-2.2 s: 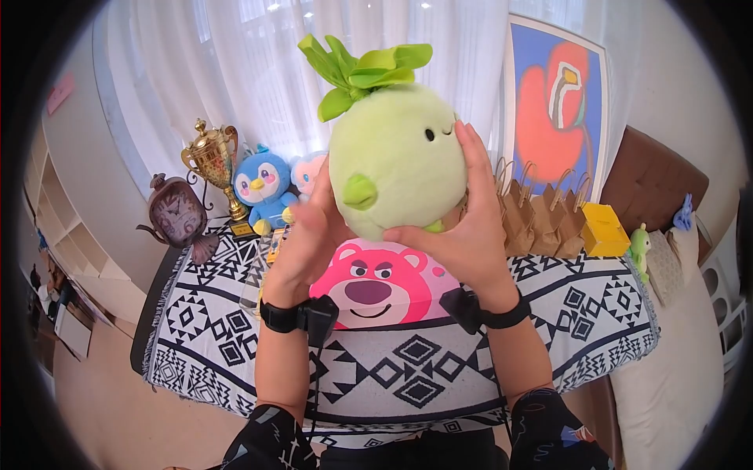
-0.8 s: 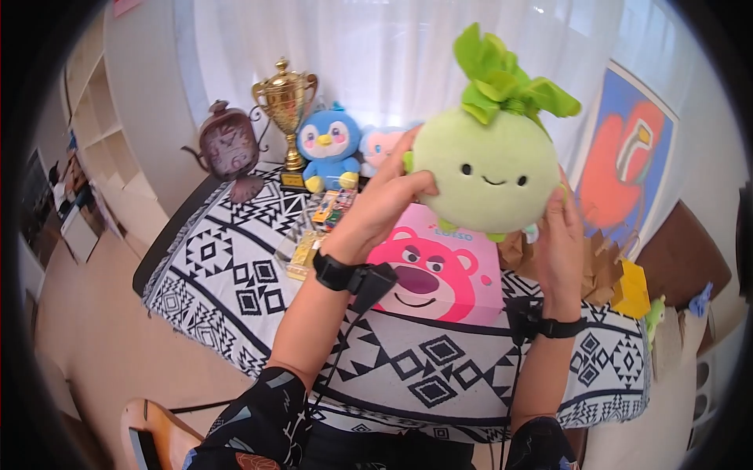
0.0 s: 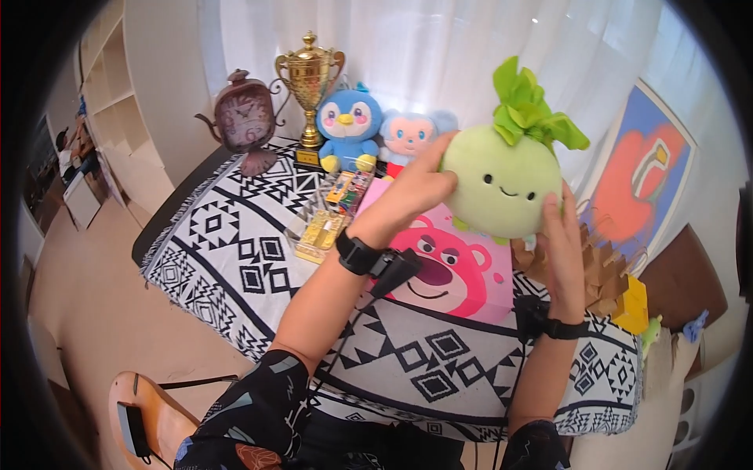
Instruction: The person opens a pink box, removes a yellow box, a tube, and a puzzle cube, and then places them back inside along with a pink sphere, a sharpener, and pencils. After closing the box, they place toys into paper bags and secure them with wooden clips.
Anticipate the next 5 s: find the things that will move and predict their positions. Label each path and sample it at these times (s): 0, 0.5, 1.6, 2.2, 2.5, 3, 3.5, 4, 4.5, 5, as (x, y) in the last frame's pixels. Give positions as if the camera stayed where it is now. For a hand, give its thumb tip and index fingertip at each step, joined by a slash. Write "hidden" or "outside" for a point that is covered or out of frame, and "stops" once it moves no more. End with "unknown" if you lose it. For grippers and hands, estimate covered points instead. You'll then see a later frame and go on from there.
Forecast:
green radish plush toy: (502, 179) (480, 211) (476, 214) (478, 221) (475, 216) (475, 221) (488, 209) (531, 170) (553, 149) (560, 182)
left hand: (453, 182)/(471, 137) (440, 186)/(449, 170) (449, 236)/(470, 171) (448, 222)/(464, 173) (443, 213)/(455, 176) (447, 230)/(463, 166) (460, 239)/(473, 163) (481, 175)/(498, 123) (504, 186)/(462, 53) (512, 236)/(548, 147)
right hand: (548, 193)/(549, 175) (487, 236)/(518, 182) (473, 257)/(512, 194) (495, 250)/(512, 195) (502, 243)/(511, 197) (503, 234)/(514, 193) (492, 244)/(518, 191) (539, 203)/(583, 190) (535, 236)/(574, 190) (621, 211)/(591, 166)

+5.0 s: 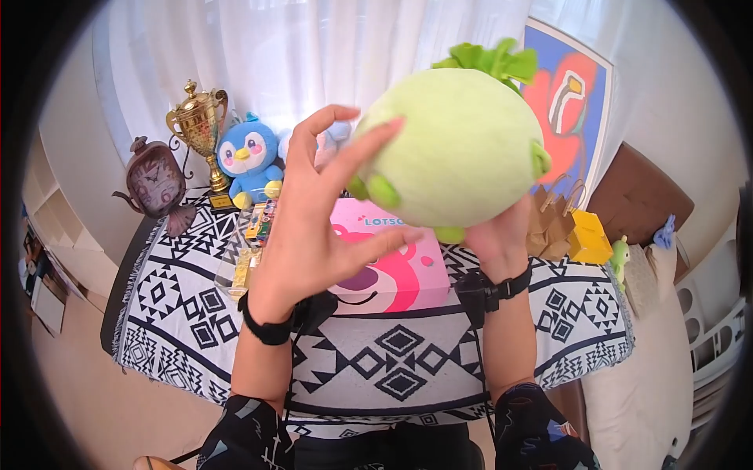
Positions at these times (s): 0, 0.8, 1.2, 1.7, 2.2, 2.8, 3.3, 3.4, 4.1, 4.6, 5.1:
green radish plush toy: (449, 147) (401, 124) (410, 136) (386, 159) (367, 204) (373, 204) (372, 205) (372, 204) (365, 206) stops
left hand: (395, 225)/(392, 121) (393, 187)/(345, 113) (352, 147)/(329, 117) (356, 200)/(326, 141) (324, 239)/(314, 184) (341, 242)/(335, 162) (343, 244)/(330, 170) (343, 244)/(329, 172) (284, 168)/(268, 154) (290, 215)/(273, 188) (337, 248)/(329, 195)
right hand: (529, 154)/(478, 119) (493, 160)/(530, 111) (430, 185)/(485, 115) (431, 184)/(448, 138) (408, 235)/(411, 186) (404, 232)/(413, 176) (401, 235)/(410, 173) (401, 236)/(410, 173) (444, 189)/(451, 172) (446, 192)/(452, 178) (391, 229)/(402, 181)

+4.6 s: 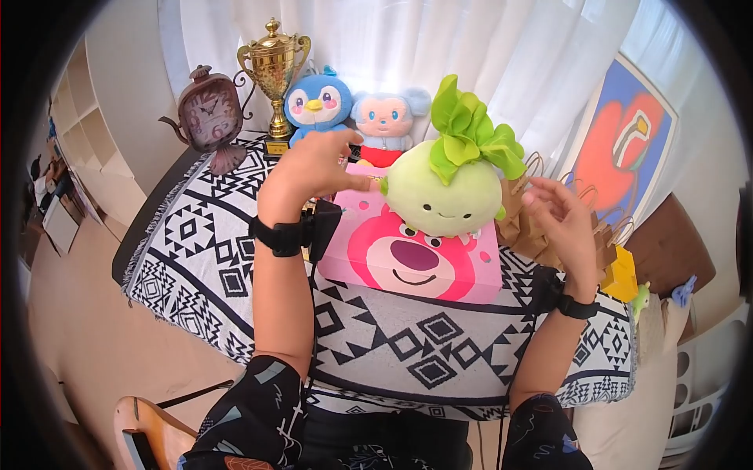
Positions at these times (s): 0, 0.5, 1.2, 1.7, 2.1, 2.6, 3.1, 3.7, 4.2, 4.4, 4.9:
green radish plush toy: (445, 188) (445, 187) (447, 129) (444, 154) stops
yellow patterned box with window: (295, 233) (295, 233) (295, 233) (295, 233) (295, 233) (295, 233) (295, 233) (287, 225) (406, 225) (500, 208) (531, 192)
yellow tube with white cap: hidden hidden hidden hidden hidden (299, 231) hidden hidden (403, 233) (489, 211) (519, 191)
left hand: (372, 178)/(355, 145) (415, 223)/(410, 168) (438, 120)/(416, 109) (435, 146)/(425, 137) (426, 141)/(404, 127) (285, 187)/(279, 180) (316, 213)/(307, 203) (296, 205)/(295, 190) (387, 197)/(394, 160) (480, 245)/(469, 155) (494, 224)/(535, 149)
right hand: (531, 196)/(535, 184) (474, 218)/(484, 173) (464, 134)/(476, 128) (457, 150)/(457, 150) (463, 151)/(482, 148) (432, 245)/(434, 227) (342, 281)/(347, 262) (305, 235)/(305, 237) (415, 234)/(438, 188) (509, 224)/(512, 205) (563, 195)/(556, 179)

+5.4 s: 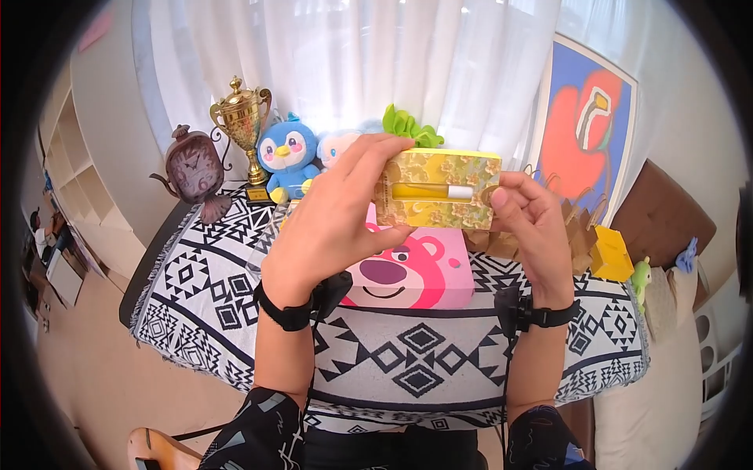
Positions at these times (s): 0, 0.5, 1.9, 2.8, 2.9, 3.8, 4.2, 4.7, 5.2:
yellow patterned box with window: (440, 189) (447, 183) (441, 179) (453, 184) (452, 182) (298, 151) (206, 253) (230, 280) (230, 280)
yellow tube with white cap: (432, 192) (445, 182) (434, 178) (445, 186) (444, 185) (495, 210) (481, 243) (465, 254) (491, 285)
left hand: (402, 222)/(413, 141) (405, 222)/(414, 133) (416, 218)/(416, 137) (434, 223)/(422, 157) (432, 221)/(425, 156) (309, 185)/(266, 162) (223, 274)/(202, 263) (338, 292)/(332, 255) (487, 300)/(482, 288)
right hand: (492, 192)/(485, 180) (501, 183)/(486, 178) (561, 169)/(566, 153) (467, 198)/(478, 175) (467, 199)/(479, 177) (522, 186)/(508, 163) (493, 208)/(477, 196) (473, 221)/(460, 211) (512, 215)/(509, 213)

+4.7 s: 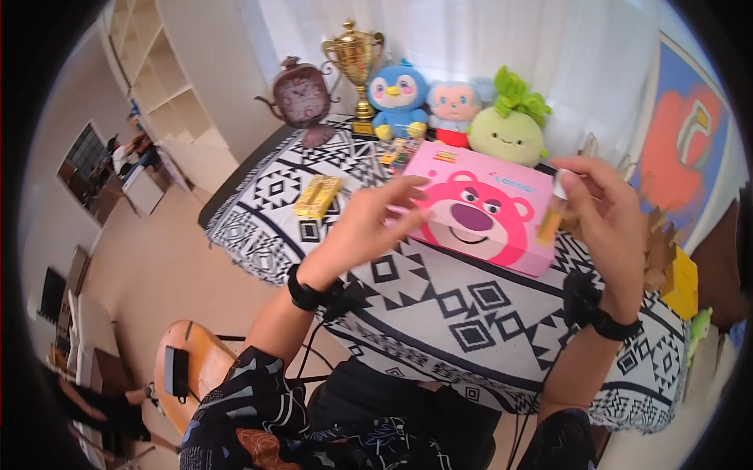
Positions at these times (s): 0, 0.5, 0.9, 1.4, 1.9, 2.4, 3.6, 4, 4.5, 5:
yellow tube with white cap: (553, 209) (570, 258) (566, 291) (560, 274) stops
colorful folding puzzle cube: (404, 154) (404, 154) (404, 154) (404, 154) (408, 151) (407, 149) (576, 155) (579, 152) (578, 139) (581, 143)
left hand: (425, 218)/(427, 183) (562, 271)/(560, 258) (538, 297)/(550, 288) (386, 151)/(379, 153) (405, 166)/(404, 148) (404, 166)/(385, 164) (552, 129)/(544, 116) (559, 161)/(553, 109) (574, 158)/(558, 89) (565, 158)/(555, 94)
right hand: (566, 176)/(555, 165) (602, 185)/(601, 185) (605, 184)/(600, 183) (595, 186)/(591, 187) (575, 195)/(577, 186) (570, 206)/(572, 193) (613, 159)/(597, 151) (619, 154)/(608, 146) (623, 147)/(608, 137) (636, 139)/(603, 144)

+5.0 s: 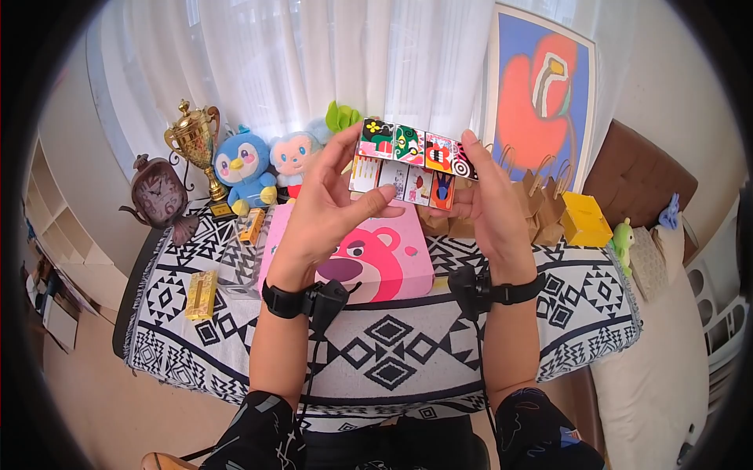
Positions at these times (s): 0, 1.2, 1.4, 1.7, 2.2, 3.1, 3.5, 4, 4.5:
colorful folding puzzle cube: (409, 163) (394, 150) (395, 149) (392, 152) (395, 147) (397, 152) (399, 150) (397, 154) (400, 159)
left hand: (394, 189)/(370, 124) (343, 137)/(367, 132) (347, 137)/(365, 130) (346, 141)/(348, 130) (374, 158)/(337, 125) (369, 158)/(356, 142) (343, 137)/(353, 132) (335, 143)/(357, 135) (355, 152)/(374, 141)
right hand: (471, 133)/(438, 151) (440, 160)/(448, 144) (444, 154)/(456, 129) (431, 165)/(448, 123) (429, 161)/(449, 124) (443, 149)/(447, 127) (471, 138)/(447, 125) (455, 142)/(438, 135) (450, 149)/(428, 138)

